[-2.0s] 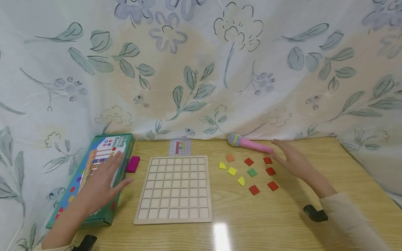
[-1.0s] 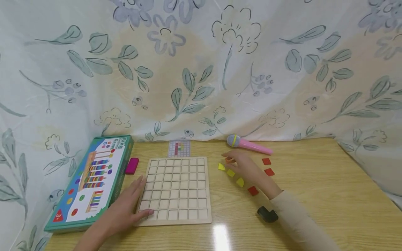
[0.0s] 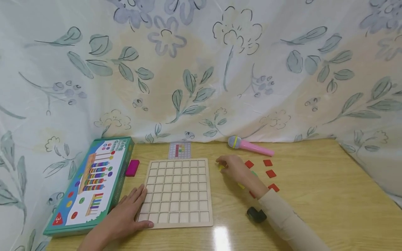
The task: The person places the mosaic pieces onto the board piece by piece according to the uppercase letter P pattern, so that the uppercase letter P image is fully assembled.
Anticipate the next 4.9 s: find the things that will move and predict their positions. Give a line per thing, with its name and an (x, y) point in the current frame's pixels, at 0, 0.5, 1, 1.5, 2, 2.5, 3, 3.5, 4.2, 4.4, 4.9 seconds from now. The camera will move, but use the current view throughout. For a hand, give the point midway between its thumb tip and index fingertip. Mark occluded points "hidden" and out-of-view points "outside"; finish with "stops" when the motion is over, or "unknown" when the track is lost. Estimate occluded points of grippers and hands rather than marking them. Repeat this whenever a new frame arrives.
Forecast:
yellow quarter-circle mosaic piece: (221, 167) (221, 167) (207, 168) (191, 170) (185, 171) stops
orange square mosaic piece: (230, 161) (230, 161) (230, 161) (230, 161) (230, 161) (230, 161) (230, 161) (229, 161) (224, 161) (215, 161) (184, 167)
right hand: (221, 167) (221, 167) (207, 166) (187, 166) (181, 167) (187, 165) (221, 158) (229, 161) (221, 160) (211, 160) (181, 165)

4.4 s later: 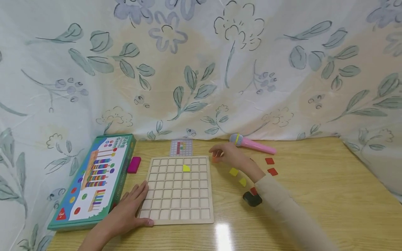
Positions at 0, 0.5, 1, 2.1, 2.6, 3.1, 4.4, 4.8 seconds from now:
orange square mosaic piece: (216, 159) (185, 164) (179, 166) stops
red square mosaic piece: (251, 162) (251, 162) (251, 162) (251, 162) (250, 161) (250, 161) (216, 161) (196, 166)
right hand: (212, 157) (182, 162) (176, 163) (193, 162) (239, 156) (251, 160) (218, 158) (196, 164)

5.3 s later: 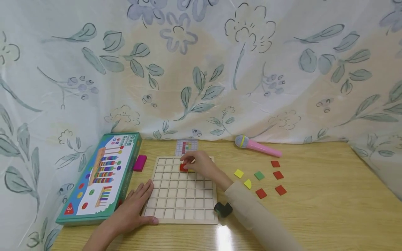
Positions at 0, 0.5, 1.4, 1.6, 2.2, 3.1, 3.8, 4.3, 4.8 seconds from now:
red square mosaic piece: (183, 168) (175, 167) stops
red square mosaic piece: (275, 164) (275, 164) (275, 164) (275, 164) (275, 164) (275, 164) (277, 165) (278, 167) (262, 162)
right hand: (183, 165) (175, 164) (182, 162) (191, 160) (240, 163) (274, 166) (277, 167) (278, 166) (263, 161)

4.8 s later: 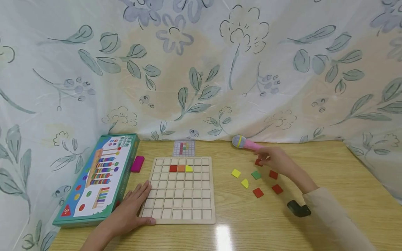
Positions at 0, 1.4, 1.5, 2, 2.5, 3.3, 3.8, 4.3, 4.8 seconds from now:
red square mosaic piece: (259, 162) (186, 167) (182, 167) (172, 174) stops
right hand: (259, 160) (185, 164) (182, 164) (170, 171) (171, 172) (212, 170) (254, 167) (274, 173) (269, 165)

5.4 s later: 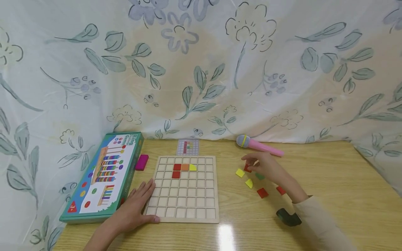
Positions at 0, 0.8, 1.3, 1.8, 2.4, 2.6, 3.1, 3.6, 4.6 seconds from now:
red square mosaic piece: (248, 167) (204, 169) (184, 175) (175, 183) stops
right hand: (247, 165) (201, 168) (181, 174) (171, 179) (176, 178) (189, 175) (232, 171) (257, 184) (260, 193)

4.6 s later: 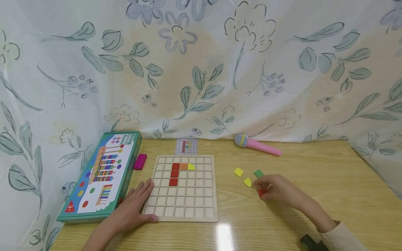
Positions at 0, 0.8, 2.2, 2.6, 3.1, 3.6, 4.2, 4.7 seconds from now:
red square mosaic piece: (262, 192) (238, 189) (173, 189) stops
right hand: (258, 192) (236, 186) (171, 187) (170, 188) (179, 185) (234, 172) (278, 188) (276, 189)

